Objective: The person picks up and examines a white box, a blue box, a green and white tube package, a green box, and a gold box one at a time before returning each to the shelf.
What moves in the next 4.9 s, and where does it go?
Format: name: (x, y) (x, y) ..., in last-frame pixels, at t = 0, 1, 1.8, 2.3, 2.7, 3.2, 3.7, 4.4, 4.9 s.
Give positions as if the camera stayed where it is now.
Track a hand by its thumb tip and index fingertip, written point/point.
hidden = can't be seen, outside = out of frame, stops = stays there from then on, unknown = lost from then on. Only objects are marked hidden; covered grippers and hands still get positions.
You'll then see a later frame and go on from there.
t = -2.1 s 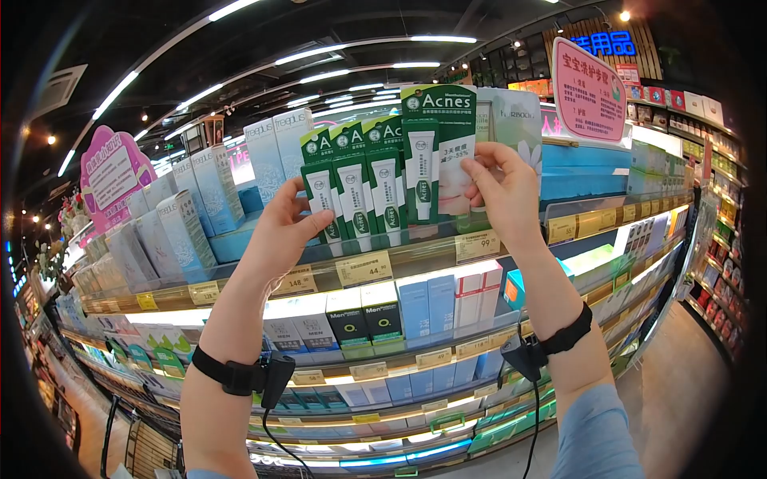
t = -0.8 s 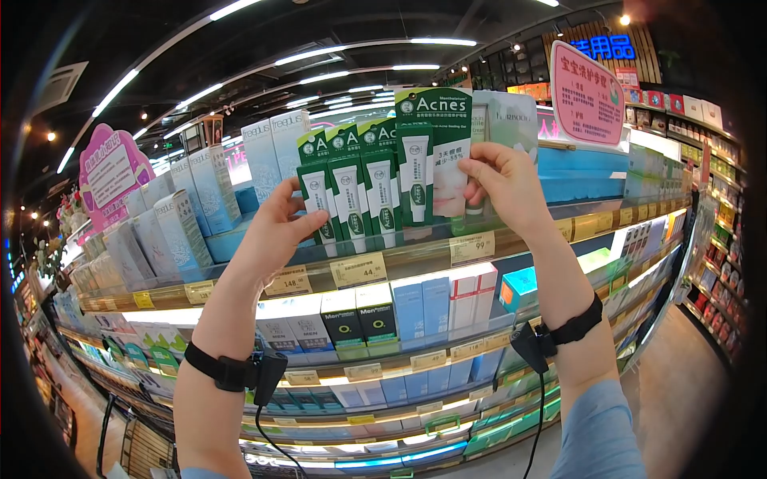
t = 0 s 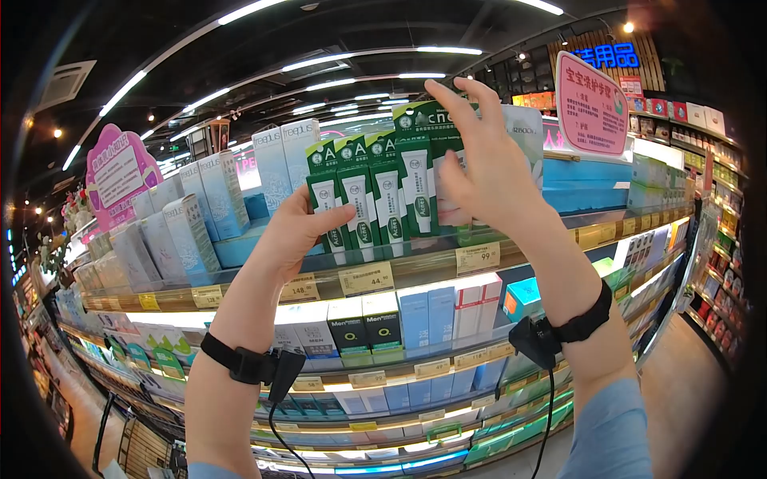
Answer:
green Acnes tube package: (429, 168) (435, 168) (426, 179) (425, 189) (426, 190) (424, 189) (426, 189) stops
daisy hand cream package: (525, 144) (525, 144) (525, 144) (525, 144) (525, 144) (525, 144) (525, 144) (499, 170) (504, 172)
left hand: (351, 208)/(342, 191) (351, 206)/(344, 188) (341, 205)/(336, 190) (340, 207)/(336, 191) (340, 213)/(337, 195) (335, 213)/(332, 193) unknown
right hand: (450, 154)/(438, 88) (442, 114)/(434, 101) (439, 135)/(423, 115) (443, 153)/(426, 123) (443, 153)/(427, 129) (432, 144)/(419, 126) (433, 134)/(426, 124) (528, 198)/(523, 174) (533, 199)/(527, 174)

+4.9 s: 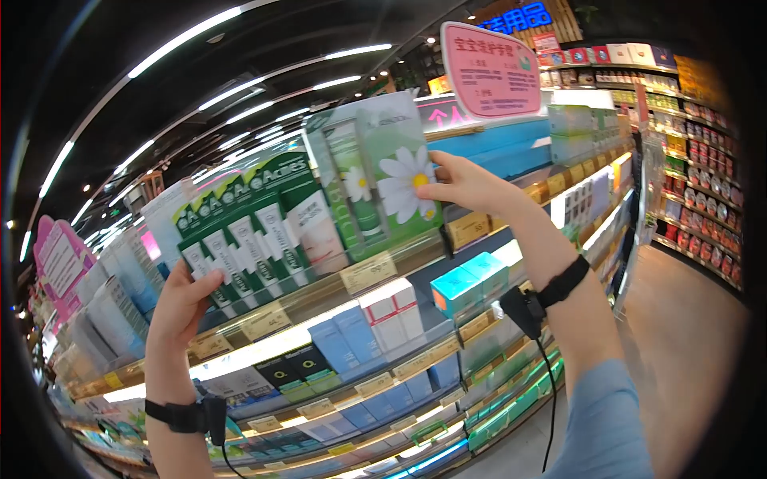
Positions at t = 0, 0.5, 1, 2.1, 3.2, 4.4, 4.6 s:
left hand: (217, 272)/(215, 246) (225, 270)/(221, 244) (223, 274)/(216, 248) (215, 277)/(218, 251) outside unknown
right hand: (417, 193)/(410, 165) (416, 193)/(415, 162) (418, 183)/(416, 155) (265, 228)/(248, 201) outside outside outside

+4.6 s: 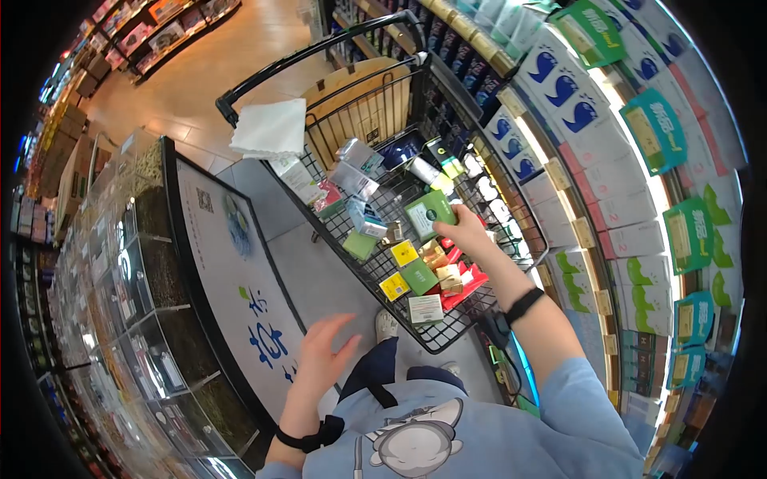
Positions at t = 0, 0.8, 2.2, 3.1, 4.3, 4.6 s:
green cream box: (429, 216) (593, 412) (615, 469) outside hidden hidden
left hand: (355, 340)/(349, 316) (564, 429)/(629, 394) (595, 473)/(620, 467) outside outside unknown
right hand: (434, 226)/(445, 212) (615, 383)/(583, 386) outside/(621, 460) outside unknown

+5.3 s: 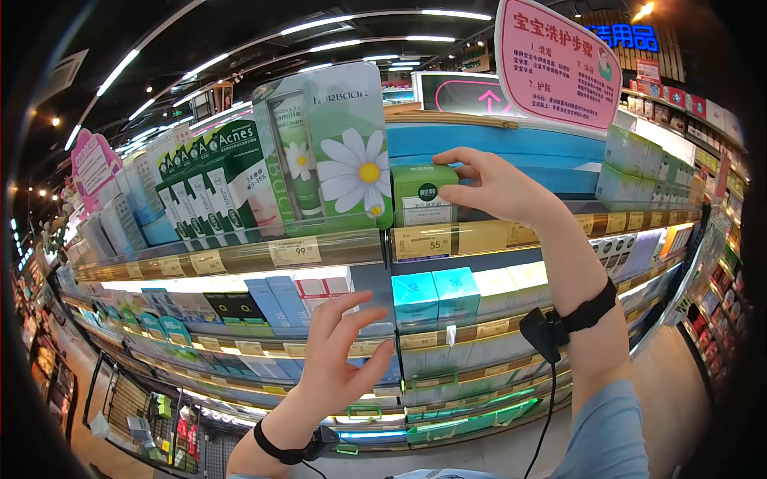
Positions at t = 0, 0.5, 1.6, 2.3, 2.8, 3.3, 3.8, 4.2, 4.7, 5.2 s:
green cream box: (424, 195) (424, 197) hidden hidden hidden hidden hidden hidden hidden (176, 313)
black and lime Men box: hidden hidden (141, 420) (141, 420) (141, 420) (163, 447) (176, 458) (133, 443) (137, 429) (157, 424)
black wire shopping cart: (168, 425) (168, 425) (168, 425) (139, 426) (153, 454) (171, 472) (183, 476) (177, 463) stops
left hand: (382, 346)/(381, 316) (387, 337)/(387, 310) (216, 478)/(208, 470) (178, 460)/(180, 467) outside outside outside (157, 473)/(143, 465) (153, 446)/(161, 436) (161, 430)/(180, 433)
right hand: (441, 194)/(438, 163) (441, 195)/(437, 164) (262, 465)/(252, 465) (212, 450)/(212, 448) (187, 441)/(185, 440) (188, 457)/(177, 445) (193, 462)/(190, 452) (156, 447)/(152, 440) (160, 433)/(136, 407) (168, 427)/(181, 407)

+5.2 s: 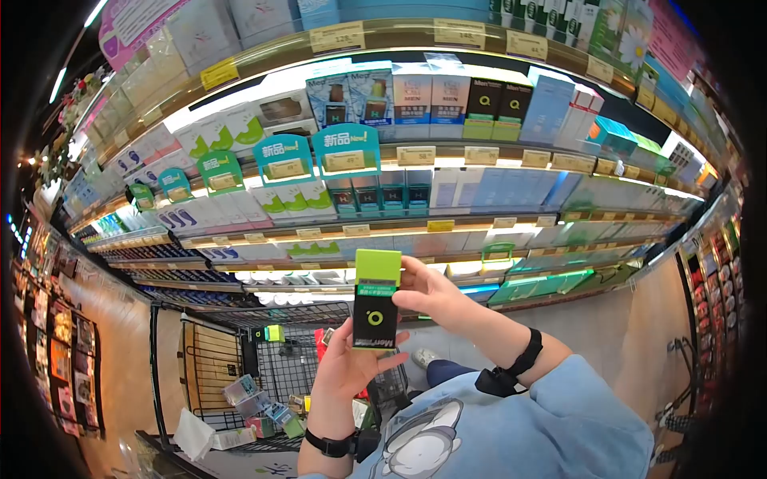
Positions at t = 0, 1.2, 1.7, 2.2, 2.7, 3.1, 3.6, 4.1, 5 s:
black and lime Men box: (376, 299) (492, 234) (519, 200) (509, 150) (434, 156) (436, 151) (441, 153) (471, 138) (517, 113)
black and lime Men box: (482, 105) (482, 105) (482, 105) (482, 105) (482, 105) (486, 92) (489, 82) (508, 61) (508, 61)
black and lime Men box: (512, 110) (512, 110) (512, 110) (512, 110) (512, 110) (512, 110) (512, 110) (513, 98) (541, 53)
left hand: (347, 317)/(382, 306) (496, 253)/(446, 187) (496, 200)/(463, 200) (513, 204)/(478, 165) (459, 194)/(417, 163) (460, 194)/(423, 156) (465, 193)/(424, 157) (492, 180)/(455, 141) (510, 148)/(488, 114)
right hand: (391, 297)/(383, 260) (504, 271)/(480, 221) (523, 205)/(494, 207) (508, 193)/(511, 147) (488, 152)/(488, 124) (483, 145)/(487, 125) (483, 145)/(485, 123) (512, 145)/(513, 128) (530, 152)/(530, 90)

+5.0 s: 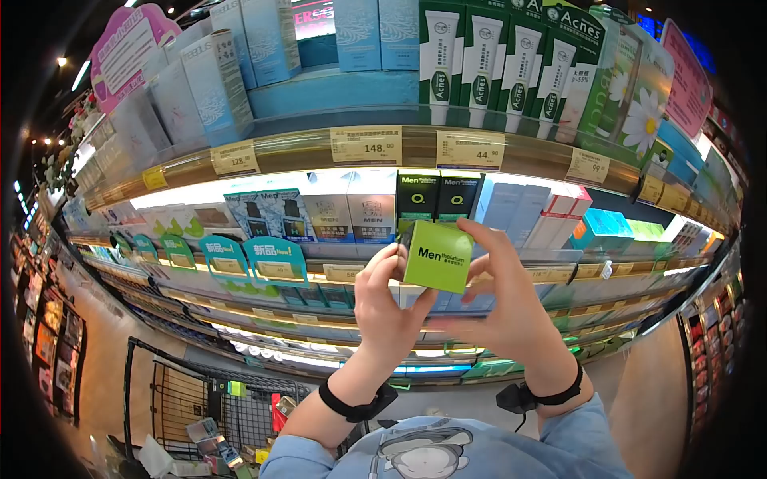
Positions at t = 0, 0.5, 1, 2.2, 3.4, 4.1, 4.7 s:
black and lime Men box: (436, 256) (432, 218) (418, 211) (418, 213) hidden hidden hidden
black and lime Men box: (232, 388) (232, 388) (232, 388) (232, 388) (232, 388) (246, 414) (280, 398)
left hand: (436, 286)/(400, 255) (427, 298)/(412, 271) (431, 295)/(419, 262) (428, 302)/(420, 266) (251, 468)/(245, 463) (222, 472)/(218, 469) (270, 422)/(269, 405)
right hand: (437, 318)/(457, 225) (443, 245)/(451, 188) (434, 214)/(437, 175) (447, 209)/(444, 188) (244, 408)/(228, 392) (239, 416)/(241, 405) (280, 374)/(245, 344)

